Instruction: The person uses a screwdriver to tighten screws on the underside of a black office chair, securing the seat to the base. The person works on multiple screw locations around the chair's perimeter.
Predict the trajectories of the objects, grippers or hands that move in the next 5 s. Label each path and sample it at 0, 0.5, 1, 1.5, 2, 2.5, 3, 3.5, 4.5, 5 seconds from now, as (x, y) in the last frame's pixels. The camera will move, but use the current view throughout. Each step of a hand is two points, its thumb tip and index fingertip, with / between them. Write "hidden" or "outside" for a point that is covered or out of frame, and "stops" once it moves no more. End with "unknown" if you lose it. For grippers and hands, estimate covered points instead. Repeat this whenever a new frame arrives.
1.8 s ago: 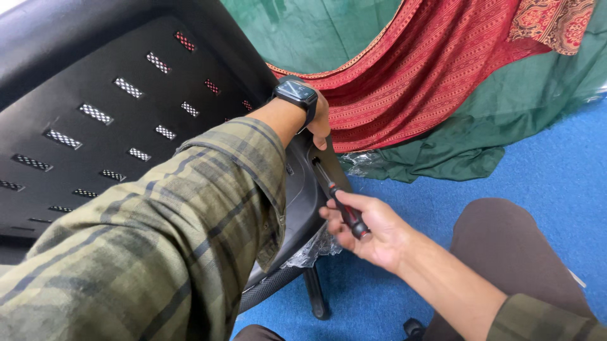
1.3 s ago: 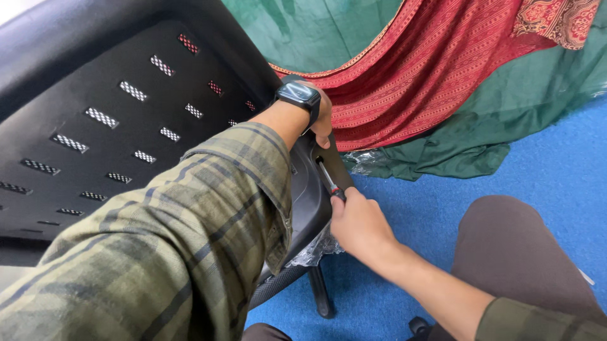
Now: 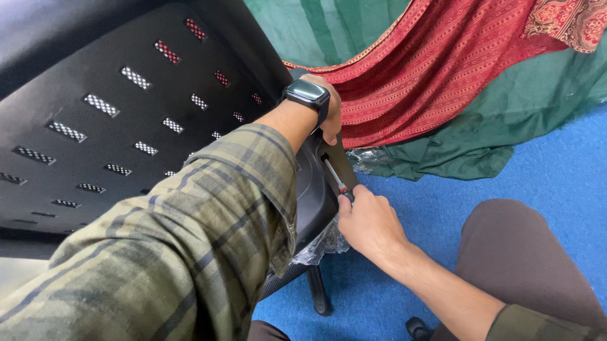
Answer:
red and black screwdriver: (345, 192) (353, 203) (349, 194) (353, 196) (346, 194) (344, 186) (356, 190) (347, 189) (348, 189) (355, 194)
right hand: (340, 193)/(353, 202) (357, 196)/(344, 204) (347, 205)/(355, 200) (355, 190)/(340, 207) (351, 187)/(345, 206) (346, 190)/(348, 214) (358, 178)/(349, 196) (343, 191)/(356, 202) (348, 195)/(351, 207) (357, 190)/(345, 200)

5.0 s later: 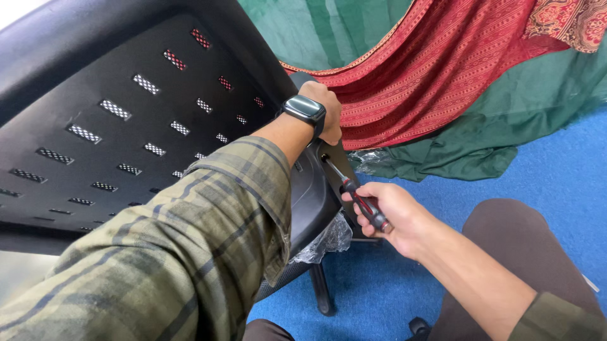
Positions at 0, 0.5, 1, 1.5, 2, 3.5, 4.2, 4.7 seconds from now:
right hand: (359, 190)/(346, 200) (364, 183)/(345, 197) (352, 199)/(365, 205) (356, 202)/(346, 215) (357, 205)/(364, 198) (359, 189)/(344, 210) (353, 204)/(363, 206) (369, 202)/(354, 196)

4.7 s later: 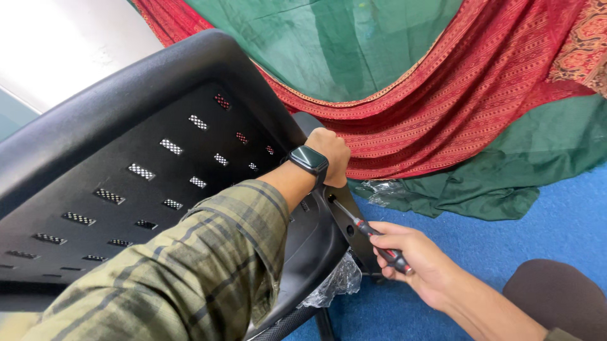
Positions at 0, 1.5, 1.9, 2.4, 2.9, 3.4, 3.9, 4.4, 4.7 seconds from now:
red and black screwdriver: (373, 236) (374, 234) (365, 223) (375, 241) (358, 236) (364, 235) (363, 246) (362, 233) (364, 248)
right hand: (377, 239)/(362, 232) (379, 225)/(372, 241) (375, 224)/(371, 232) (378, 233)/(368, 246) (369, 235)/(354, 244) (365, 248)/(369, 225) (366, 237)/(356, 253) (359, 245)/(369, 248) (358, 238)/(356, 255)

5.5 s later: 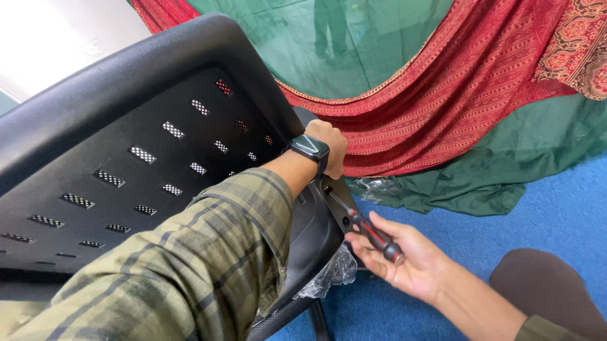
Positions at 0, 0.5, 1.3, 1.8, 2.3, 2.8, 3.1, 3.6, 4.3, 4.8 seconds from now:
red and black screwdriver: (365, 228) (355, 219) (364, 218) (359, 215) (361, 207) (356, 212) (349, 207) (358, 212) (364, 205) (360, 208)
right hand: (375, 217)/(361, 231) (358, 226)/(361, 226) (378, 215)/(360, 225) (363, 228)/(365, 211) (369, 209)/(366, 215) (359, 218)/(367, 220) (361, 231)/(352, 207) (363, 223)/(372, 217) (373, 208)/(372, 223) (367, 209)/(366, 223)

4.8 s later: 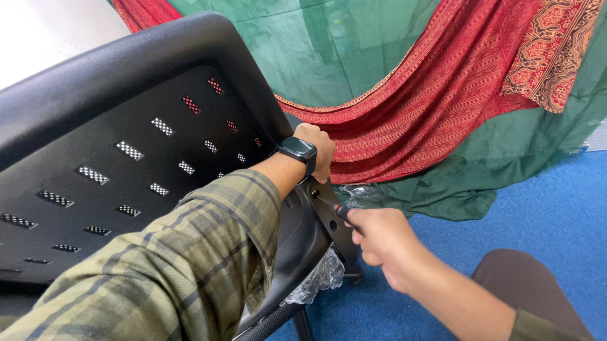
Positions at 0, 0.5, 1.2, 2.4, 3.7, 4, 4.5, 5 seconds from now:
red and black screwdriver: (343, 213) (346, 220) (350, 217) (347, 216) (345, 215) (348, 214) (356, 216) (344, 214)
right hand: (350, 214)/(349, 228) (348, 238)/(355, 218) (357, 227)/(364, 221) (347, 228)/(362, 222) (344, 221)/(354, 226) (347, 219)/(359, 230) (363, 209)/(350, 220) (347, 228)/(354, 219)

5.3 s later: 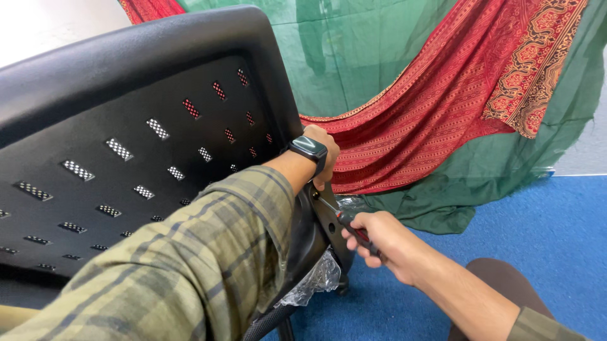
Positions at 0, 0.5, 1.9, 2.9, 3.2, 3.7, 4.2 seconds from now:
right hand: (354, 222)/(347, 237) (342, 225)/(351, 239) (346, 227)/(344, 211) (352, 221)/(352, 217) (359, 233)/(352, 205) (355, 229)/(356, 217) (354, 214)/(358, 220)

